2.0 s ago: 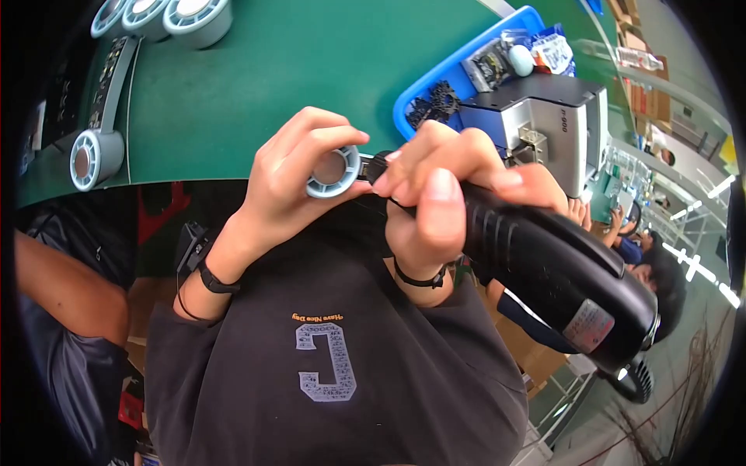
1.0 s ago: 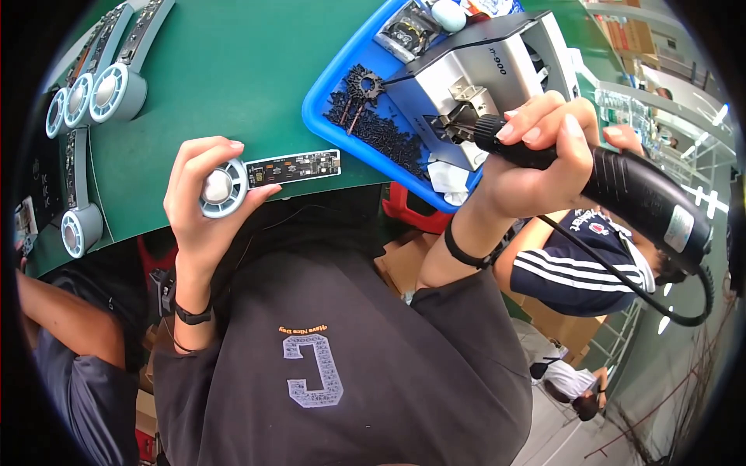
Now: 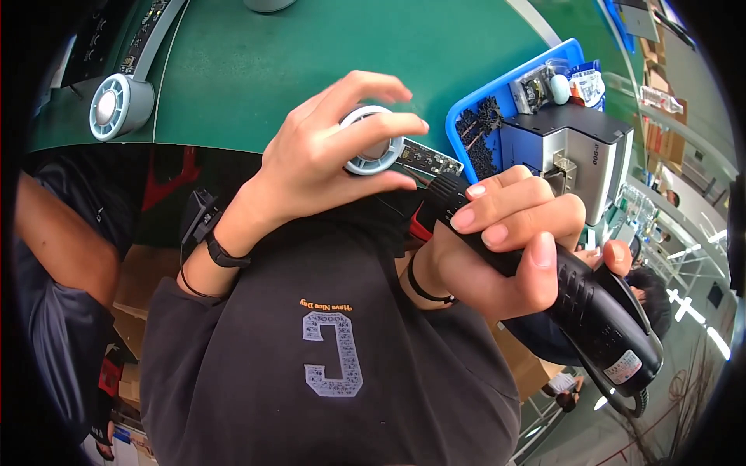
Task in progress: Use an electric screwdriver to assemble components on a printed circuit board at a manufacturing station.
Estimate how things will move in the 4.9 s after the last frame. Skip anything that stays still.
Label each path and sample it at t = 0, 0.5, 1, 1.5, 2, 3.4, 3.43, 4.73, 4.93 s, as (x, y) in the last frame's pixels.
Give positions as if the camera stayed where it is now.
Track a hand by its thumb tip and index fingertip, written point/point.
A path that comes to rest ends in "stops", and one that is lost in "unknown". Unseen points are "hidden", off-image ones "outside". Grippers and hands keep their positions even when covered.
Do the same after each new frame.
black electric screwdriver: (554, 285) (546, 308) (548, 303) (547, 301) (551, 304) (529, 297) (527, 299) (524, 251) (540, 226)
light blue handheld fan with exposed circuit board: (402, 151) (401, 154) (400, 152) (402, 151) (403, 153) (400, 152) (400, 153) (434, 23) (434, 23)
light blue handheld fan with exposed circuit board: (269, 5) (269, 5) (269, 5) (269, 5) (269, 5) (269, 5) (269, 5) (269, 5) outside
left hand: (399, 170)/(411, 125) (391, 192)/(410, 174) (389, 188)/(402, 171) (399, 181)/(400, 166) (401, 174)/(409, 144) (401, 167)/(406, 130) (400, 166)/(405, 130) outside outside
right hand: (548, 261)/(623, 228) (567, 316)/(644, 293) (570, 323)/(639, 296) (562, 298)/(643, 272) (559, 295)/(633, 274) (439, 221)/(528, 242) (439, 220)/(529, 241) (504, 204)/(549, 203) (517, 201)/(559, 186)

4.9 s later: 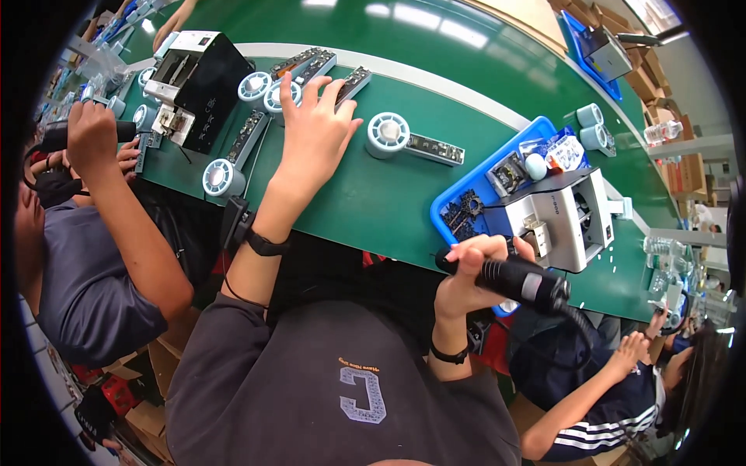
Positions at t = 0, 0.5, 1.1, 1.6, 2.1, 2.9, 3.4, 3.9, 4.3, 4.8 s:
black electric screwdriver: (507, 277) (493, 273) (494, 277) (578, 335) (596, 285) (523, 283) (521, 270) (515, 262) (515, 259) (516, 249)
light blue handheld fan with exposed circuit board: (338, 98) (308, 176) (406, 238) (386, 231) (387, 235) (396, 237) stops
left hand: (347, 120)/(351, 91) (306, 194)/(317, 163) (400, 249)/(400, 233) (386, 243)/(391, 226) (381, 243)/(391, 223) (389, 248)/(396, 227) stops
right hand: (474, 256)/(524, 243) (462, 283)/(531, 236) (491, 290)/(532, 242) (598, 377)/(645, 317) (617, 289)/(641, 255) (557, 330)/(551, 240) (547, 294)/(580, 224) (544, 285)/(578, 210) (548, 278)/(576, 203) (547, 260)/(569, 189)

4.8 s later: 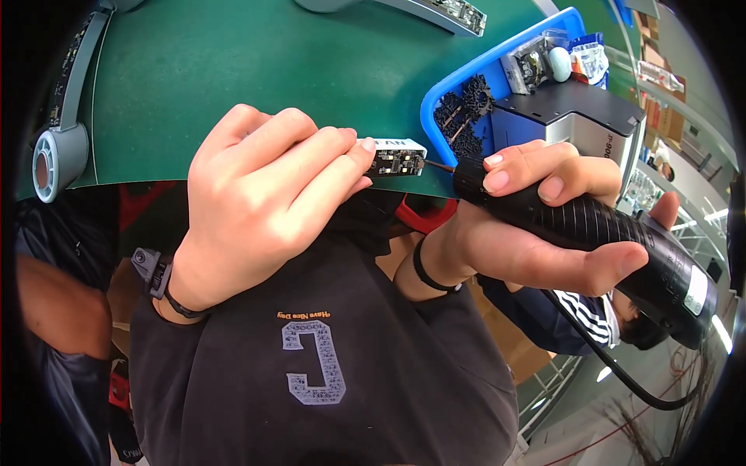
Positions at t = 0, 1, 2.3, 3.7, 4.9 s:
black electric screwdriver: (589, 233) (585, 250) (630, 266) (558, 290) (627, 284)
light blue handheld fan with exposed circuit board: (364, 157) (367, 155) (349, 151) (365, 155) (386, 159)
left hand: (347, 174)/(359, 144) (352, 173)/(362, 138) (337, 166)/(352, 138) (344, 171)/(358, 140) (371, 174)/(399, 148)
right hand: (645, 306)/(678, 190) (612, 323)/(658, 211) (648, 324)/(684, 266) (579, 373)/(645, 261) (647, 334)/(674, 279)

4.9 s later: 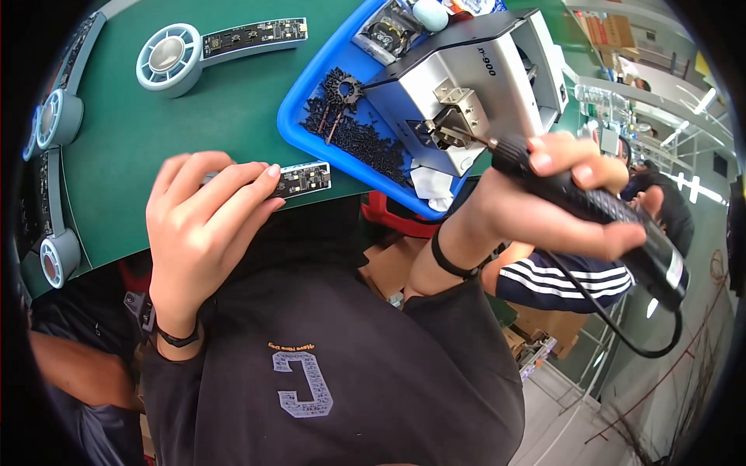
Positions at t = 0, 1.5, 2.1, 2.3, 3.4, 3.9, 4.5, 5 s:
black electric screwdriver: (594, 207) (369, 261) (397, 309) (406, 312) (375, 236) (382, 232) (500, 264) (586, 189)
light blue handheld fan with exposed circuit board: (268, 183) (247, 198) (242, 194) (245, 195) (250, 190) (251, 190) (239, 198) (240, 197)
left hand: (266, 199)/(268, 170) (267, 199)/(230, 165) (257, 221)/(245, 196) (258, 220)/(247, 203) (263, 197)/(239, 154) (262, 200)/(240, 153) (253, 205)/(222, 162) (255, 203)/(227, 166)
right hand: (645, 261)/(657, 175) (468, 412)/(496, 122) (504, 457)/(550, 227) (507, 463)/(558, 236) (485, 378)/(520, 52) (490, 362)/(514, 62) (592, 364)/(650, 241) (629, 225)/(635, 135)

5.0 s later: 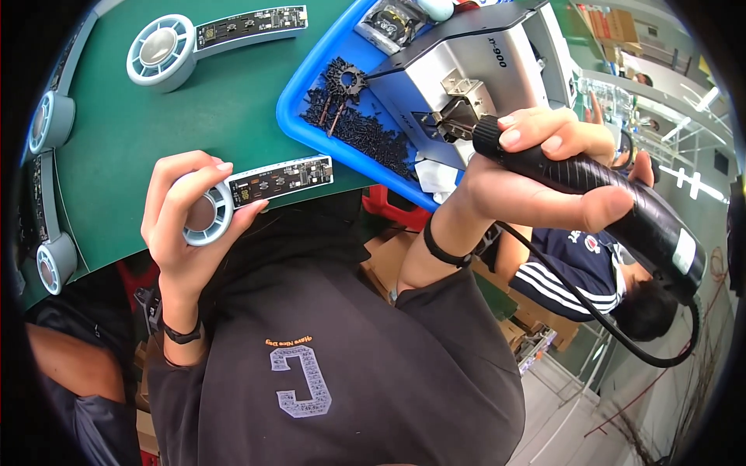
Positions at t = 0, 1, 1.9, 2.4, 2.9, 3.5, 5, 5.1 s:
black electric screwdriver: (597, 186) (375, 289) (361, 280) (370, 297) (473, 283) (522, 291) (516, 225) (524, 227)
light blue handheld fan with exposed circuit board: (203, 41) (203, 41) (203, 41) (203, 41) (203, 41) outside hidden hidden
light blue handheld fan with exposed circuit board: (239, 193) (252, 188) (248, 189) (251, 187) (240, 185) (257, 16) hidden hidden
light blue handheld fan with exposed circuit board: (58, 99) (58, 99) (58, 99) (58, 99) (58, 99) (58, 99) (74, 66) (84, 64)
left hand: (255, 200)/(225, 163) (262, 199)/(235, 158) (262, 200)/(233, 167) (261, 198)/(234, 169) (228, 194)/(218, 166) (262, 24)/outside unknown
right hand: (639, 225)/(646, 134) (469, 441)/(551, 194) (419, 373)/(408, 63) (430, 381)/(425, 98) (505, 366)/(546, 146) (513, 333)/(534, 200) (533, 247)/(542, 166) (544, 249)/(554, 166)

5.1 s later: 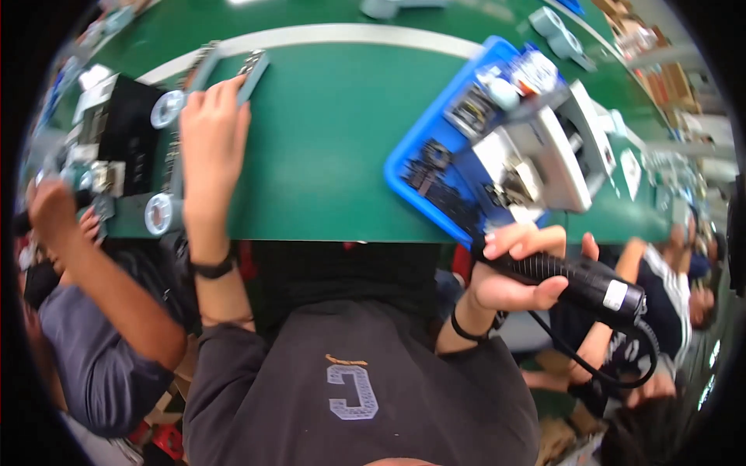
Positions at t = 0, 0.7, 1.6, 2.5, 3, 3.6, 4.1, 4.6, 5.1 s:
black electric screwdriver: (559, 277) (616, 232) (517, 260) (503, 284) (512, 254) (502, 263) (495, 262) (501, 240) (495, 247)
light blue handheld fan with exposed circuit board: (239, 89) (330, 217) (368, 222) (358, 221) (371, 223) (372, 224) (372, 224) (373, 224) (367, 222)
left hand: (240, 109)/(239, 76) (324, 228)/(331, 205) (365, 236)/(361, 217) (374, 239)/(370, 215) (371, 235)/(365, 218) (371, 236)/(366, 218) (374, 236)/(367, 218) (373, 235)/(366, 217) (369, 232)/(365, 217)
right hand: (571, 292)/(589, 227) (643, 249)/(652, 179) (544, 321)/(593, 195) (563, 350)/(580, 210) (556, 305)/(580, 179) (530, 333)/(581, 201) (520, 337)/(571, 202) (538, 290)/(549, 171) (501, 309)/(541, 192)

